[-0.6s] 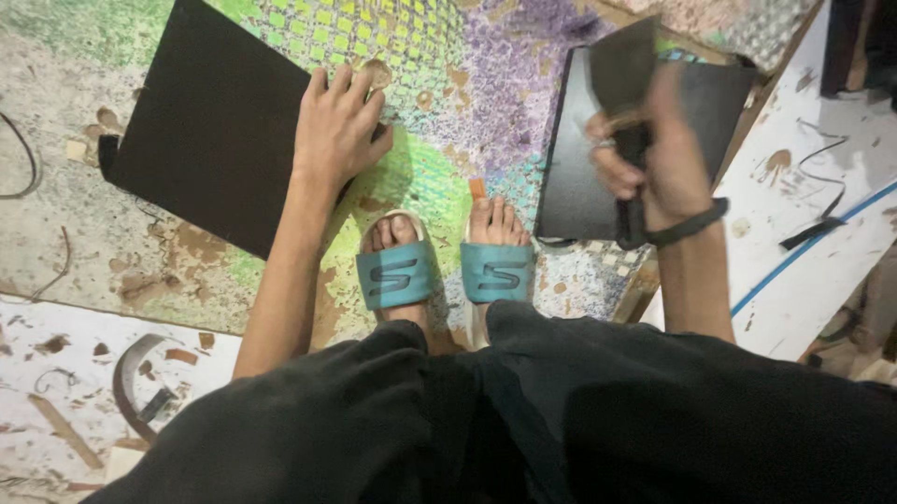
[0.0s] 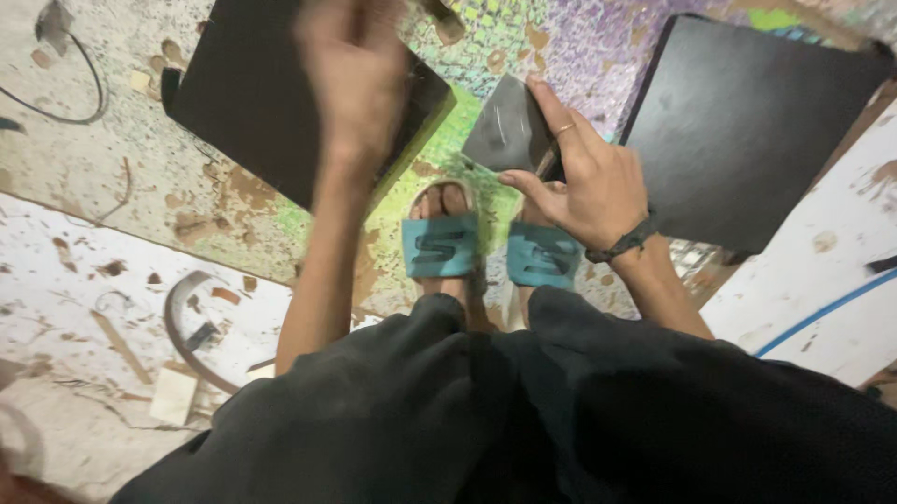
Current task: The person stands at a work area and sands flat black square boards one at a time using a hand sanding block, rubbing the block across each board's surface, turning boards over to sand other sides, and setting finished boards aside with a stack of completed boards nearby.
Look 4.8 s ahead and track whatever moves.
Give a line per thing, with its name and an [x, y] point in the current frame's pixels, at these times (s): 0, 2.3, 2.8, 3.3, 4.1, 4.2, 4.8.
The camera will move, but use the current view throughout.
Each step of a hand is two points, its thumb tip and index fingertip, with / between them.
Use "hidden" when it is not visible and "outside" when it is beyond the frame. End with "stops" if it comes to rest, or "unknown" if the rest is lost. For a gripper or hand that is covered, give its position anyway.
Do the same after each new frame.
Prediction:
flat black square board: [301, 101] hidden hidden hidden [274, 152] [269, 172] [272, 193]
wide-bladed scraper with black handle: [519, 137] [490, 139] [488, 138] [487, 137] [560, 155] [600, 111] [535, 114]
right hand: [508, 185]/[545, 86] [472, 131]/[485, 87] unknown

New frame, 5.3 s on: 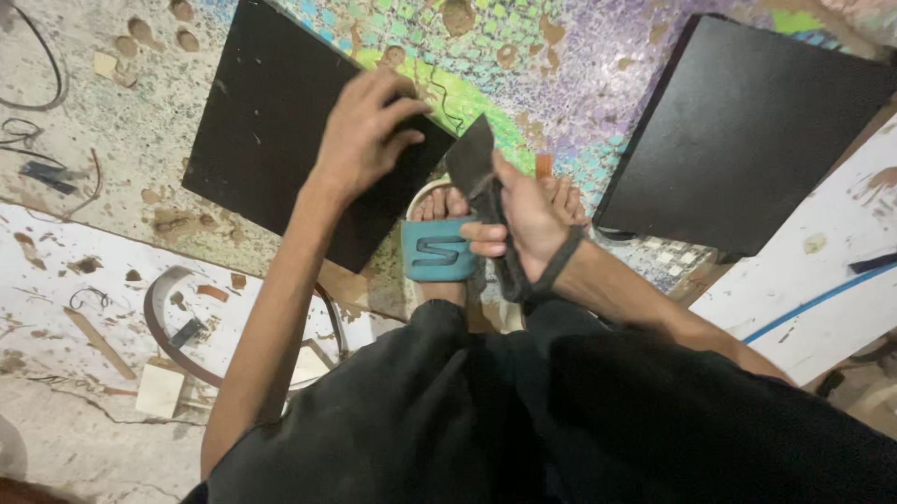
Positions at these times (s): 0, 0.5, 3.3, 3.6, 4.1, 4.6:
flat black square board: [308, 136] [311, 136] hidden [320, 144] [303, 131] [288, 190]
wide-bladed scraper with black handle: [479, 182] [469, 195] [457, 50] [490, 56] [531, 21] [542, 45]
left hand: [423, 136]/[430, 115] [424, 133]/[417, 128] unknown
right hand: [507, 148]/[480, 189] [492, 161]/[457, 210] [431, 107]/outside [457, 100]/[526, 5] [499, 51]/outside [517, 76]/[586, 3]

